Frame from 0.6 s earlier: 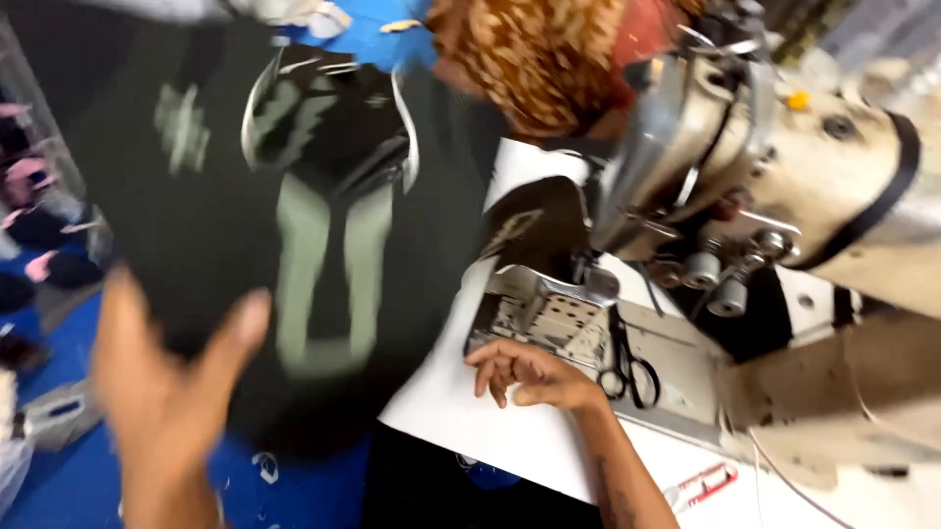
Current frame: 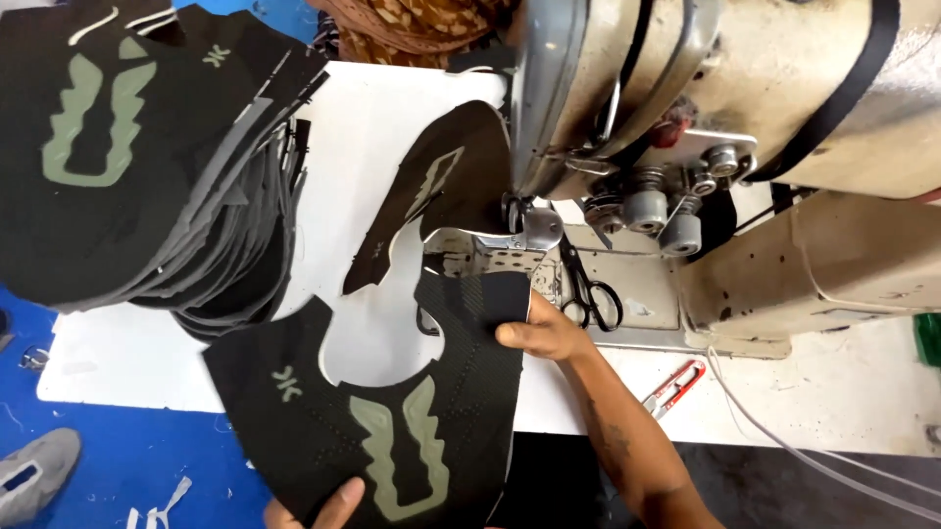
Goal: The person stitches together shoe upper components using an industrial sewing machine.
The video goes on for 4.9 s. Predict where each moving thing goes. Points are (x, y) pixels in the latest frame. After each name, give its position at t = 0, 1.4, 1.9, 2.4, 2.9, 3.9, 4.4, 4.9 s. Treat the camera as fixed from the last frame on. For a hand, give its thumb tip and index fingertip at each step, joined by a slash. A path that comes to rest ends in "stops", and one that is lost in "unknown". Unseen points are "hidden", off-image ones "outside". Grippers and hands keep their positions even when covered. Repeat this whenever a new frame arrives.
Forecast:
black shoe upper with green trim: (394, 419) (379, 347) (404, 342) (393, 348) (398, 355) (407, 253) (415, 178) (405, 141)
black shoe upper with green trim: (438, 179) (438, 179) (448, 143) (647, 198) (791, 264) stops
left hand: (353, 488)/(332, 444) (342, 382)/(313, 365) (378, 369)/(343, 334) (370, 364)/(320, 313) (370, 388)/(336, 340) (367, 286)/(334, 248) (373, 209)/(345, 171) (376, 180)/(337, 139)
right hand: (502, 338)/(471, 292) (545, 292)/(546, 312) (518, 162)/(508, 162) (531, 175)/(526, 183) (509, 277)/(507, 312) (503, 319)/(496, 323) (506, 310)/(504, 324) (514, 301)/(503, 304)

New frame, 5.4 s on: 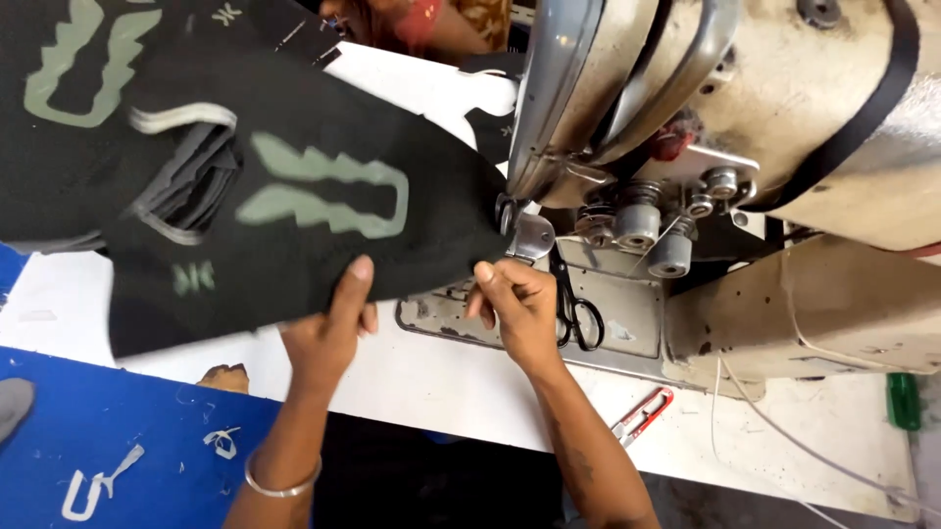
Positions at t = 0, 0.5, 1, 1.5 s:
black shoe upper with green trim: (316, 191) (381, 298) (424, 257) (435, 207)
left hand: (365, 268)/(364, 276) (464, 343)/(466, 324) (411, 368)/(416, 329) (440, 285)/(419, 233)
right hand: (484, 268)/(477, 302) (485, 278)/(476, 299) (496, 283)/(477, 281) (496, 278)/(483, 296)

